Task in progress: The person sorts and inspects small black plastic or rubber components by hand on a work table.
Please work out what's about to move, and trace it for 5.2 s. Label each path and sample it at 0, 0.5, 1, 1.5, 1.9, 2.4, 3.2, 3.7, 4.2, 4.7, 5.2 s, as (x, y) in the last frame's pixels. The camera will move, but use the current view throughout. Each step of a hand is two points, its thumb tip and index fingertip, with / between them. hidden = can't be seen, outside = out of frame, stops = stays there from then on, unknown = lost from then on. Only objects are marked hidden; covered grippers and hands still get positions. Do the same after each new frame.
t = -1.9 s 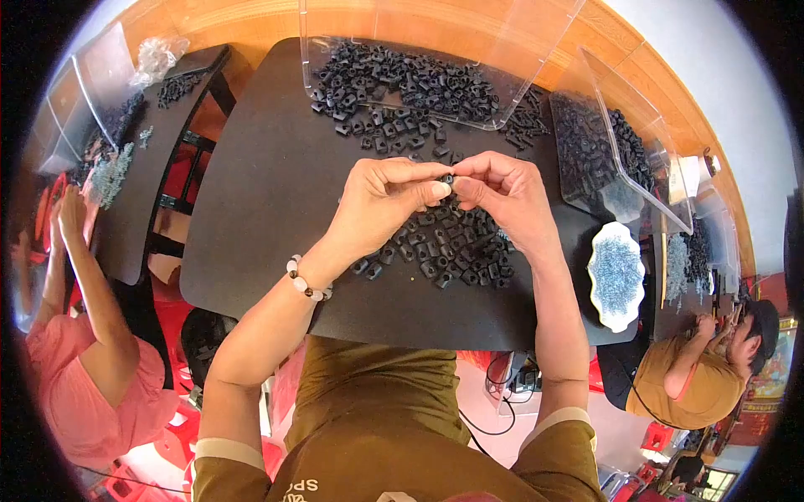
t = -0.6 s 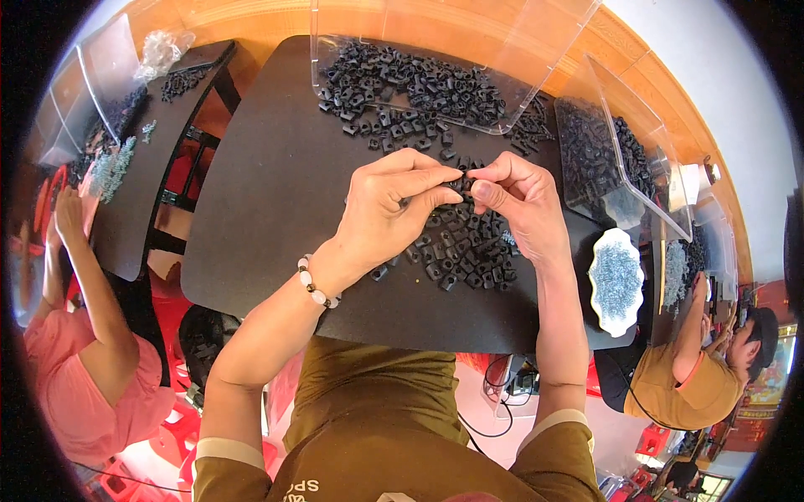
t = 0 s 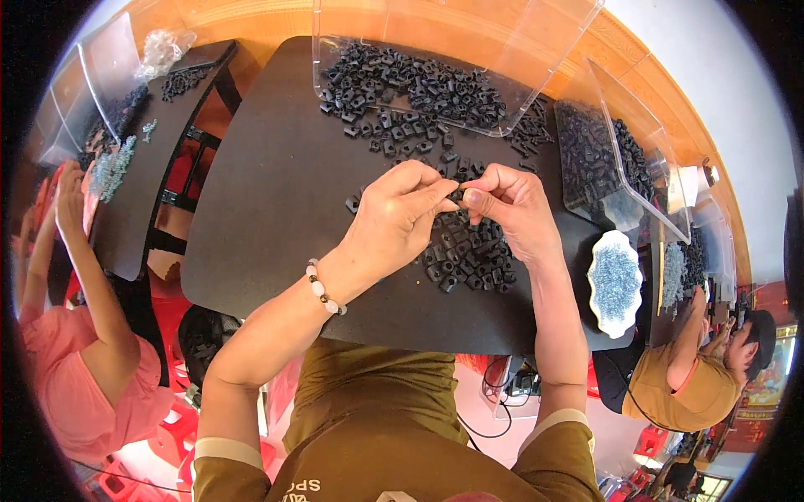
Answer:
left hand: (438, 204)/(453, 184) (442, 212)/(452, 194) (434, 208)/(452, 192) (450, 196)/(459, 175) (451, 202)/(466, 183) (452, 198)/(459, 175) (441, 176)/(443, 155) (415, 169)/(430, 146) (438, 184)/(442, 164) (437, 192)/(441, 166) (440, 191)/(439, 167)
right hand: (462, 195)/(467, 199) (459, 203)/(466, 208) (451, 200)/(459, 204) (491, 173)/(456, 178) (485, 186)/(438, 189) (487, 173)/(446, 183) (591, 136)/(595, 134) (550, 141)/(552, 132) (461, 171)/(460, 163) (462, 175)/(462, 169) (513, 190)/(520, 188)

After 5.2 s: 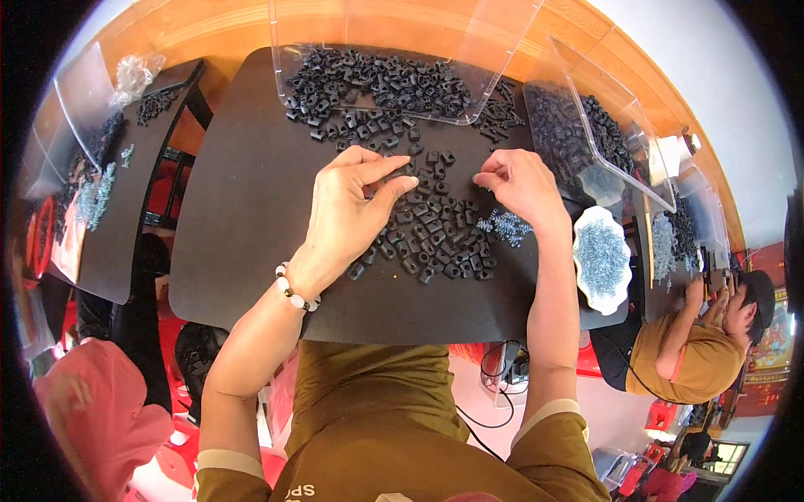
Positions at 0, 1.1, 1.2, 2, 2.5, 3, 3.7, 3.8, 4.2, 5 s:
left hand: (408, 184)/(405, 160) (408, 189)/(405, 182) (407, 189)/(405, 184) (407, 173)/(420, 196) (414, 177)/(421, 190) (416, 184)/(413, 174) (410, 179)/(411, 177) (409, 181)/(409, 175) (418, 188)/(416, 184) (409, 174)/(408, 185)
right hand: (486, 176)/(493, 173) (420, 162)/(419, 165) (419, 163)/(419, 166) (435, 158)/(423, 163) (436, 155)/(426, 161) (433, 157)/(427, 162) (464, 189)/(466, 183) (460, 191)/(464, 186) (430, 168)/(432, 177) (445, 186)/(443, 178)

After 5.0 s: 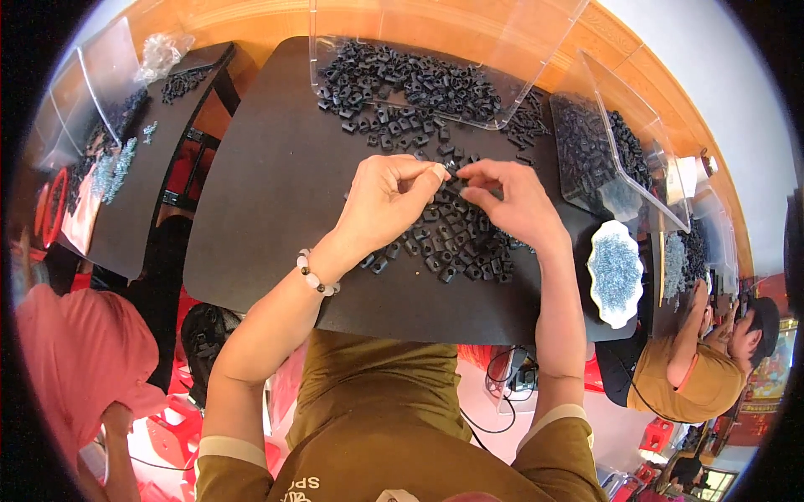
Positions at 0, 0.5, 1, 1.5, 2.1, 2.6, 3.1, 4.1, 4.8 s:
small black plastic plunger: hidden (456, 168) (448, 171) (456, 166) (451, 167) (447, 161) (454, 158) (478, 183) hidden
handful of black plastic parts: hidden hidden hidden hidden hidden (341, 78) (341, 71) (353, 103) (371, 126)
left hand: (436, 173)/(434, 184) (445, 173)/(454, 185) (439, 160)/(454, 182) (450, 161)/(460, 184) (445, 170)/(454, 185) (434, 158)/(444, 169) (443, 154)/(455, 170) (470, 180)/(477, 196) (475, 192)/(476, 206)
right hand: (469, 188)/(467, 180) (464, 167)/(466, 169) (455, 181)/(462, 175) (455, 175)/(462, 167) (454, 174)/(467, 166) (453, 129)/(453, 119) (335, 81)/(343, 60) (356, 116)/(349, 96) (379, 118)/(375, 106)

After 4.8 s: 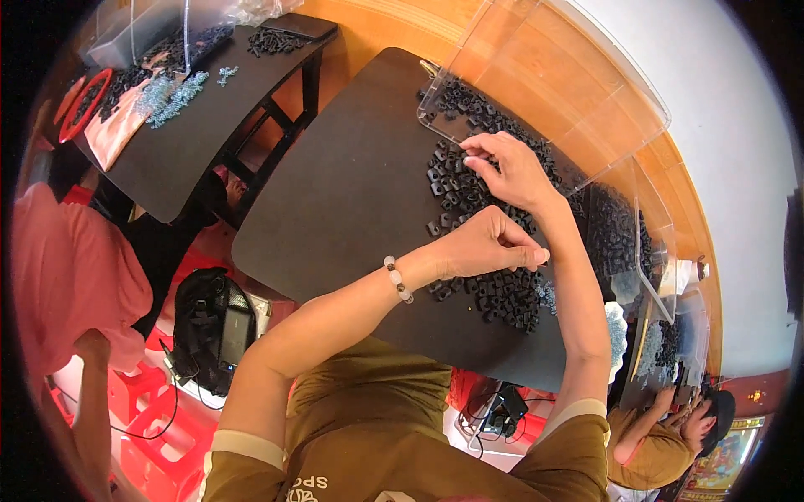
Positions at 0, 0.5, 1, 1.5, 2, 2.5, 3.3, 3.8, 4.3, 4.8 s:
small black plastic plunger: hidden hidden hidden hidden hidden hidden (520, 211) (533, 241) (531, 253) (531, 246)
handful of black plastic parts: (462, 169) (470, 170) (487, 201) (487, 201) hidden hidden hidden hidden hidden hidden
left hand: (544, 259)/(535, 269) (539, 245)/(537, 254) (492, 167)/(491, 162) (493, 168)/(490, 163) (495, 173)/(492, 167) (509, 195)/(505, 188) (516, 218)/(513, 209) (529, 250)/(533, 233) (522, 260)/(535, 245) (523, 253)/(533, 238)
right hand: (469, 164)/(468, 152) (487, 157)/(486, 153) (496, 426)/(488, 425) (534, 440)/(547, 433) (526, 214)/(523, 192) (555, 219)/(552, 212) (531, 213)/(531, 208) (554, 250)/(549, 237) (545, 261)/(541, 255) (551, 259)/(549, 249)

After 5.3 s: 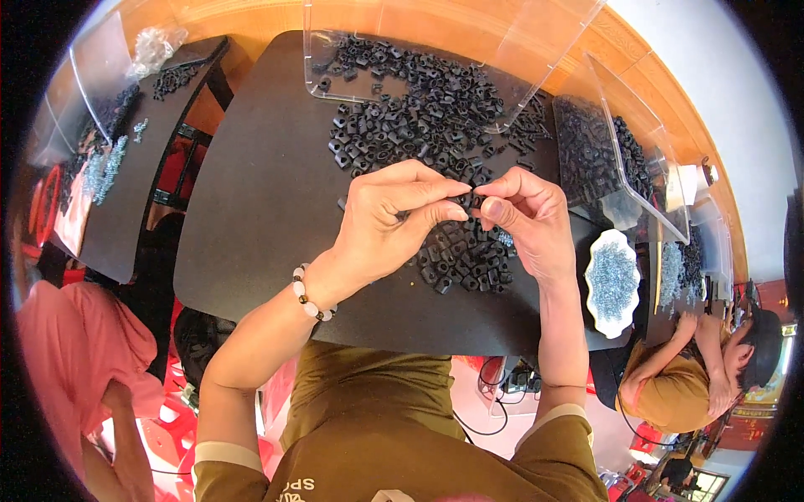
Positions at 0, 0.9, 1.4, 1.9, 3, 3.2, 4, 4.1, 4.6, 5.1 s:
small black plastic housing: (476, 201) (463, 216) (462, 196) hidden hidden hidden hidden hidden hidden hidden
small black plastic plunger: hidden hidden hidden hidden (461, 185) (448, 167) (442, 168) (445, 165) (457, 160) (443, 153)
left hand: (453, 212)/(463, 189) (441, 220)/(461, 206) (452, 207)/(458, 183) (448, 186)/(452, 176) (458, 201)/(465, 178) (440, 175)/(447, 165) (434, 170)/(443, 160) (437, 172)/(446, 161) (450, 172)/(454, 156) (446, 167)/(442, 146)
right hand: (483, 202)/(479, 197) (463, 217)/(474, 222) (474, 199)/(473, 199) (645, 155)/(655, 156) (467, 196)/(458, 193) (472, 189)/(467, 182) (476, 204)/(469, 197) (475, 204)/(468, 197) (470, 203)/(473, 200) (475, 183)/(477, 182)

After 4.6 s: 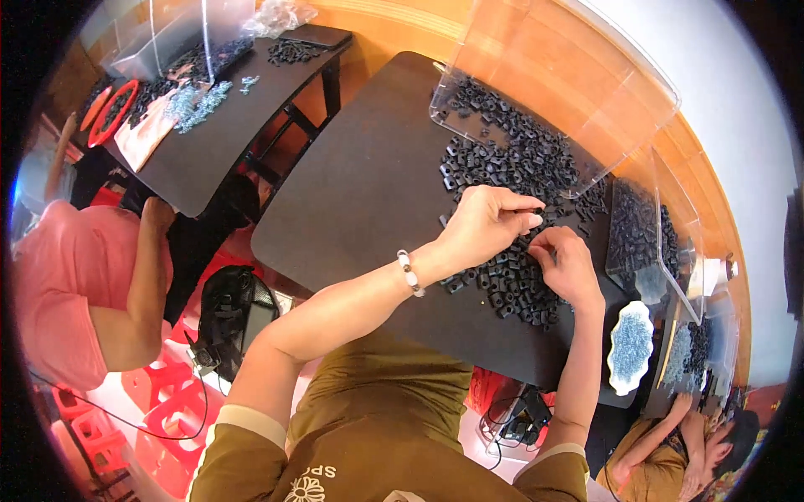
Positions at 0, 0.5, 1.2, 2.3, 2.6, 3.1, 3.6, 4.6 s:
small black plastic plunger: (540, 212) (531, 203) (538, 218) (538, 239) (539, 213) (521, 182) (525, 193) (539, 233)
left hand: (533, 220)/(538, 208) (531, 215)/(532, 197) (531, 232)/(536, 211) (531, 250)/(542, 237) (535, 223)/(537, 210) (520, 191)/(520, 182) (526, 203)/(522, 194) (532, 243)/(542, 226)
right hand: (536, 251)/(537, 249) (544, 235)/(545, 235) (558, 229)/(557, 228) (540, 240)/(545, 244) (567, 226)/(563, 232) (564, 224)/(563, 222) (542, 217)/(546, 213) (553, 241)/(552, 233)

